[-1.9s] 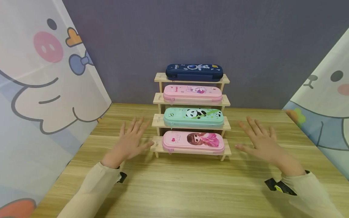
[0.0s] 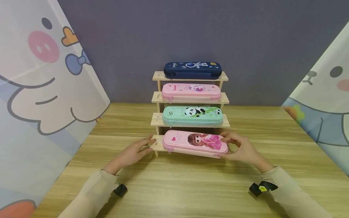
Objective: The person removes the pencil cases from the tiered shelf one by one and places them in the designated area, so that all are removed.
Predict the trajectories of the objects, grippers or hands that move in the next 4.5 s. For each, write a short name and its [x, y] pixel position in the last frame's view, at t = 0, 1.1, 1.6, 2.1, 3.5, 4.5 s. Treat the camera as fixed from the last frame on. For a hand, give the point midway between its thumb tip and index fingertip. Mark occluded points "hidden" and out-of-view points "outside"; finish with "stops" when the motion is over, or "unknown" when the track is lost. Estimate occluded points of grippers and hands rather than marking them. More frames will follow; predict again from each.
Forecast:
pink princess pencil case: [195, 143] [233, 116] [252, 98] [260, 99] [238, 119] [238, 114]
right hand: [223, 152] [268, 133] [279, 120] [277, 118] [246, 129] [246, 118]

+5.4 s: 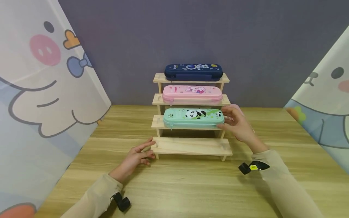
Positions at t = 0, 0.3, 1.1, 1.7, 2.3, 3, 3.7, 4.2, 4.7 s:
mint green panda pencil case: [194, 117] [193, 119] [194, 122] [211, 122] [242, 123] [274, 123] [269, 110] [260, 113] [257, 116]
right hand: [222, 118] [219, 121] [221, 130] [242, 132] [278, 132] [313, 135] [290, 125] [277, 125] [272, 126]

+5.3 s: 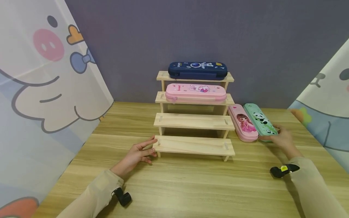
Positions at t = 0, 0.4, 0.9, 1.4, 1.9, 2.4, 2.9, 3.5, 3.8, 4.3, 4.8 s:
pink bunny pencil case: [196, 92] [196, 92] [196, 92] [196, 92] [196, 92] [196, 92] [195, 94] [196, 98] [200, 101] [212, 103] [232, 103]
right hand: [272, 132] [273, 134] [281, 126] [265, 109] [240, 96] [223, 92] [220, 97] [222, 104] [227, 109] [242, 114] [262, 118]

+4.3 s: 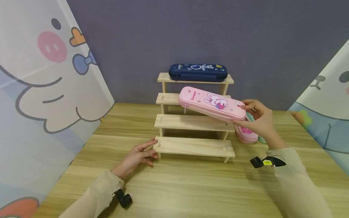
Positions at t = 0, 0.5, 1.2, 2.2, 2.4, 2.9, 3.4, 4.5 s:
pink bunny pencil case: [212, 105] [231, 104] [260, 104] [282, 103] [282, 105] [282, 113] [283, 119] [281, 125]
right hand: [242, 116] [262, 119] [293, 122] [303, 122] [302, 123] [302, 127] [302, 132] [297, 141]

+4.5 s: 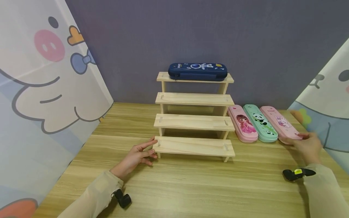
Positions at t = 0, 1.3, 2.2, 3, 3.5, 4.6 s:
right hand: [296, 140] [308, 129] [269, 88] [232, 71] [220, 68] [223, 77]

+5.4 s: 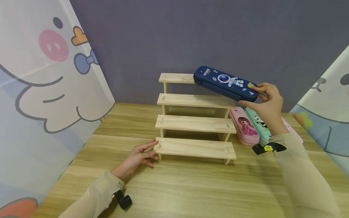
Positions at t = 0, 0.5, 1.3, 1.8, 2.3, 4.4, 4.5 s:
navy astronaut pencil case: [226, 84] [247, 88] [277, 92] [288, 96] [293, 102] hidden hidden
right hand: [250, 94] [270, 101] [297, 108] [308, 110] [314, 114] unknown

